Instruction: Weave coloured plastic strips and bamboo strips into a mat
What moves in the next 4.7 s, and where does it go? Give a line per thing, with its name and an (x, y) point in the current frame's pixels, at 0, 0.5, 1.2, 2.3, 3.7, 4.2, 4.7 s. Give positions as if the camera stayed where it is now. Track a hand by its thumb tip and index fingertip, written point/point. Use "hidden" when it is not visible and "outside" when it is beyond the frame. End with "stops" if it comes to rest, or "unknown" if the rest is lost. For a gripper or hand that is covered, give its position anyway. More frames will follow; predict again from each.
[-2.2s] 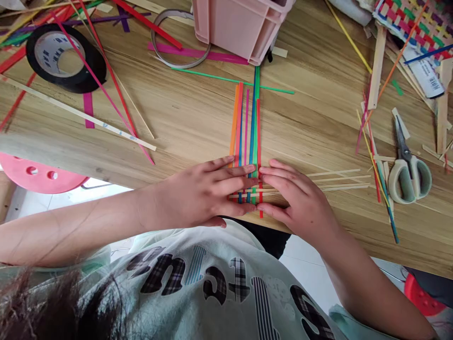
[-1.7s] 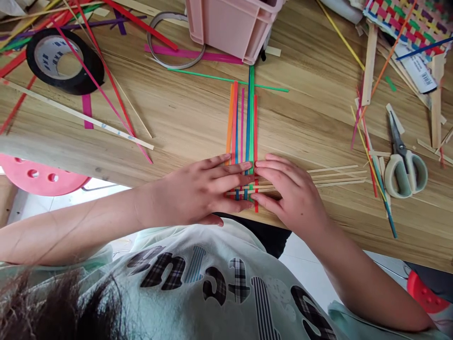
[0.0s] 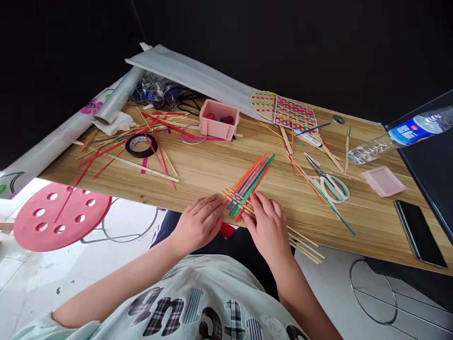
partly woven mat of coloured and bamboo strips: (245, 192) (244, 189) (244, 186) (248, 188) (247, 182) (243, 189) (245, 189)
left hand: (220, 219)/(229, 206) (220, 217)/(229, 204) (235, 229)/(243, 215) (241, 220)/(245, 208) (247, 223)/(250, 216) unknown
right hand: (246, 213)/(250, 195) (245, 211)/(247, 191) (252, 210)/(246, 201) (258, 207)/(249, 198) (258, 205)/(251, 193) (267, 204)/(260, 198) (271, 227)/(275, 210)

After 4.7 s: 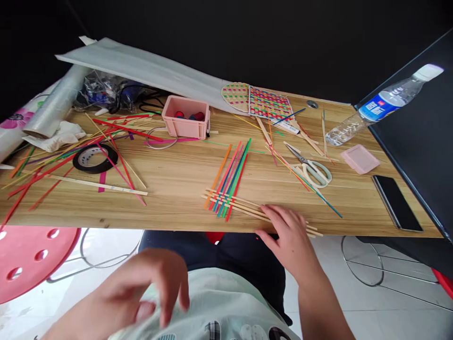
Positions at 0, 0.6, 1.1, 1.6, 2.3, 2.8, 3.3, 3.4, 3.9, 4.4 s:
partly woven mat of coloured and bamboo strips: (226, 191) (220, 230) (210, 206) (217, 188) (221, 194) stops
wide flat bamboo strip: hidden hidden hidden hidden hidden hidden hidden hidden (141, 133) (60, 90)
right hand: (258, 227)/(259, 208) (277, 256)/(269, 253) (285, 235)/(309, 234) (281, 237)/(294, 225) (285, 196)/(290, 184) unknown

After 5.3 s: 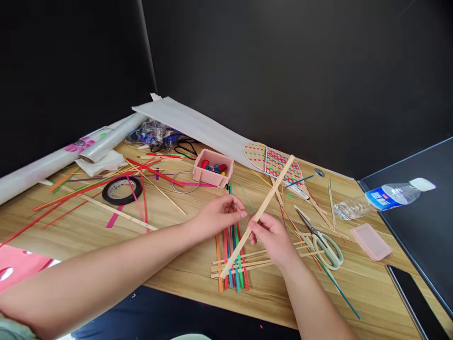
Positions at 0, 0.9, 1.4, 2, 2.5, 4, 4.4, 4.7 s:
wide flat bamboo strip: (258, 216) (262, 206) (260, 210) (262, 213) (263, 211) (287, 219) stops
left hand: (251, 217)/(241, 213) (258, 232)/(249, 234) (259, 237)/(250, 241) (258, 243)/(250, 245) (261, 241)/(249, 247) (249, 230)/(245, 231) stops
right hand: (246, 222)/(249, 229) (251, 230)/(253, 230) (251, 234)/(252, 235) (251, 239)/(253, 242) (251, 240)/(253, 243) (251, 227)/(255, 220) (250, 228)/(256, 222) (259, 223)/(264, 218)

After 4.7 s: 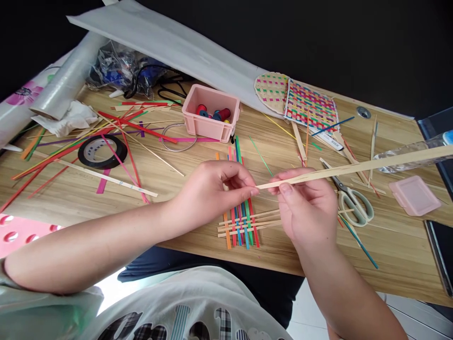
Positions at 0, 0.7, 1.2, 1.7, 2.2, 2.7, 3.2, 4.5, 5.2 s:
wide flat bamboo strip: (329, 173) (331, 172) (324, 170) (331, 170) (341, 170) (346, 173) (357, 177) (311, 192) (323, 195)
left hand: (258, 191)/(253, 193) (257, 188)/(251, 191) (258, 187)/(252, 192) (254, 183)/(249, 188) (255, 181)/(247, 187) (257, 181)/(252, 182) (257, 186)/(253, 185) (258, 193)/(255, 192) (258, 188)/(256, 189)
right hand: (277, 185)/(285, 178) (299, 177)/(307, 174) (319, 167)/(322, 166) (317, 170)/(329, 166) (361, 164)/(376, 158) (426, 159)/(422, 167) (364, 170)/(377, 165) (271, 194)/(283, 185) (286, 192)/(300, 194)

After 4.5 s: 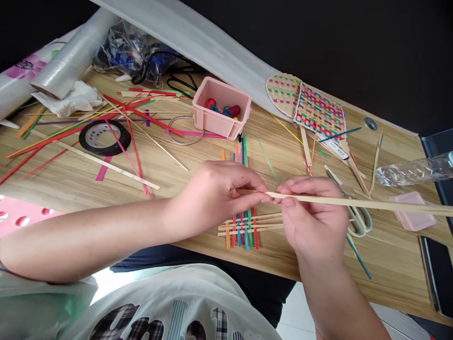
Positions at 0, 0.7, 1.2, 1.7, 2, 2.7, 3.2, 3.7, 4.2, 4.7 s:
wide flat bamboo strip: (326, 200) (340, 205) (347, 201) (346, 200) (345, 205) (348, 158) (347, 159) (344, 153) (325, 179) (316, 178)
left hand: (267, 196)/(264, 195) (269, 191)/(266, 192) (271, 204)/(261, 208) (265, 200)/(262, 207) (265, 198)/(261, 207) (282, 202)/(264, 199) (280, 194)/(262, 201) (276, 201)/(260, 204) (275, 205)/(263, 202) (275, 204)/(264, 209)
right hand: (280, 198)/(296, 190) (298, 198)/(315, 201) (280, 204)/(308, 186) (279, 204)/(302, 177) (278, 204)/(302, 179) (261, 195)/(266, 195) (265, 196)/(268, 195) (278, 190)/(278, 188) (255, 208)/(261, 213) (252, 220)/(257, 216)

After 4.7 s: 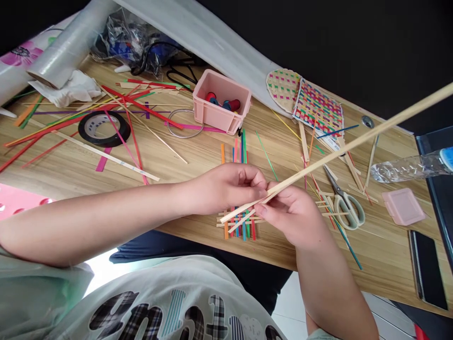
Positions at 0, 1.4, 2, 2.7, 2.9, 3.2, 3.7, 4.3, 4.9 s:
wide flat bamboo strip: (311, 168) (288, 171) (284, 166) (259, 213) (257, 206) (261, 206) (258, 211) (253, 218) (246, 218)
left hand: (272, 193)/(261, 199) (269, 198)/(256, 199) (264, 210)/(255, 207) (276, 185)/(259, 193) (276, 180)/(259, 183) (273, 195)/(258, 198) (270, 202)/(256, 208) (267, 205)/(254, 212) (271, 202)/(256, 202)
right hand: (250, 209)/(255, 206) (270, 198)/(275, 203) (277, 183)/(275, 183) (253, 215)/(258, 225) (251, 207)/(253, 216) (270, 186)/(272, 184) (265, 194)/(269, 201) (266, 198)/(270, 207) (254, 201)/(260, 207)

